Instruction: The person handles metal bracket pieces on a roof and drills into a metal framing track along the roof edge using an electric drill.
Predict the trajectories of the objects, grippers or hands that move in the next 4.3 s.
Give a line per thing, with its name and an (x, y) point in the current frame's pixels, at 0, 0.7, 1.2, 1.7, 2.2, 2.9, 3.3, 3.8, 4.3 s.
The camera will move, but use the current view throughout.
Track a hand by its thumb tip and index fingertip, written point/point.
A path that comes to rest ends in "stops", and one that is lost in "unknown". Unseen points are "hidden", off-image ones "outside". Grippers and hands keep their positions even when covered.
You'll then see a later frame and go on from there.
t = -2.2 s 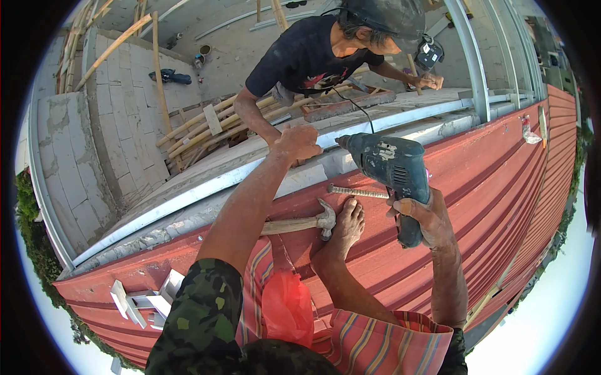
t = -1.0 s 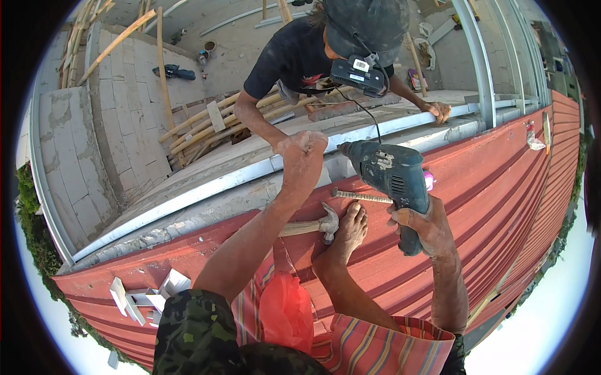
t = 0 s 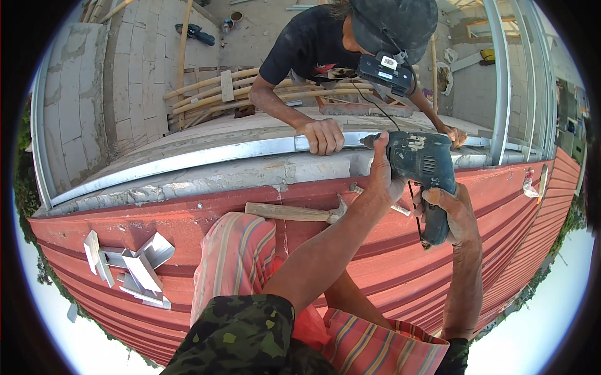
dark teal electric drill: (423, 163) (423, 149) (422, 144) (423, 146) (422, 148) (422, 158) (424, 158) (416, 161) (420, 162)
left hand: (383, 130)/(402, 136) (375, 124)/(395, 126) (377, 124)/(398, 125) (379, 123)/(400, 123) (378, 126)/(397, 125) (380, 131)/(400, 132) (380, 132)/(396, 133) (373, 131)/(391, 129) (377, 134)/(395, 134)
right hand: (431, 191)/(421, 194) (428, 170)/(422, 174) (428, 168)/(424, 176) (428, 168)/(424, 176) (427, 172)/(423, 179) (425, 185)/(420, 189) (427, 184)/(422, 188) (419, 188)/(412, 194) (425, 190)/(419, 192)

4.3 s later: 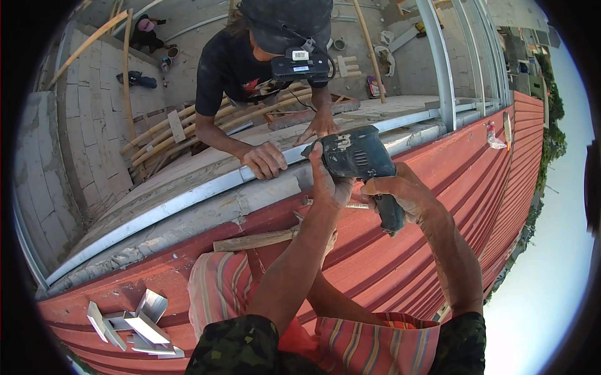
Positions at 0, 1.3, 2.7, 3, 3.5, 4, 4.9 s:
left hand: (314, 144)/(334, 138) (317, 142)/(335, 138) (316, 143)/(337, 140) (318, 144)/(338, 141) (317, 143)/(338, 140) (318, 142)/(337, 138) (312, 149)/(332, 156)

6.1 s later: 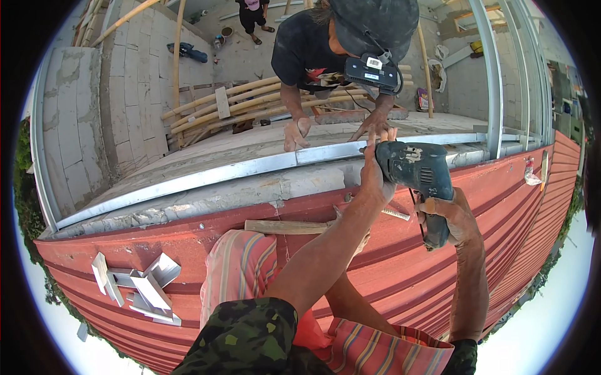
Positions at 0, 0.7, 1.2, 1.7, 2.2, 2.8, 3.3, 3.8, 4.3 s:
dark teal electric drill: (420, 171) (421, 167) (423, 164) (423, 164) (424, 163) (423, 161) (422, 162) (423, 160) (428, 161)
left hand: (370, 139)/(381, 125) (370, 140)/(392, 136) (380, 138)/(396, 136) (377, 139)/(394, 136) (377, 139)/(398, 138) (377, 140)/(397, 137) (376, 140)/(395, 135) (377, 138)/(395, 136) (384, 138)/(402, 135)

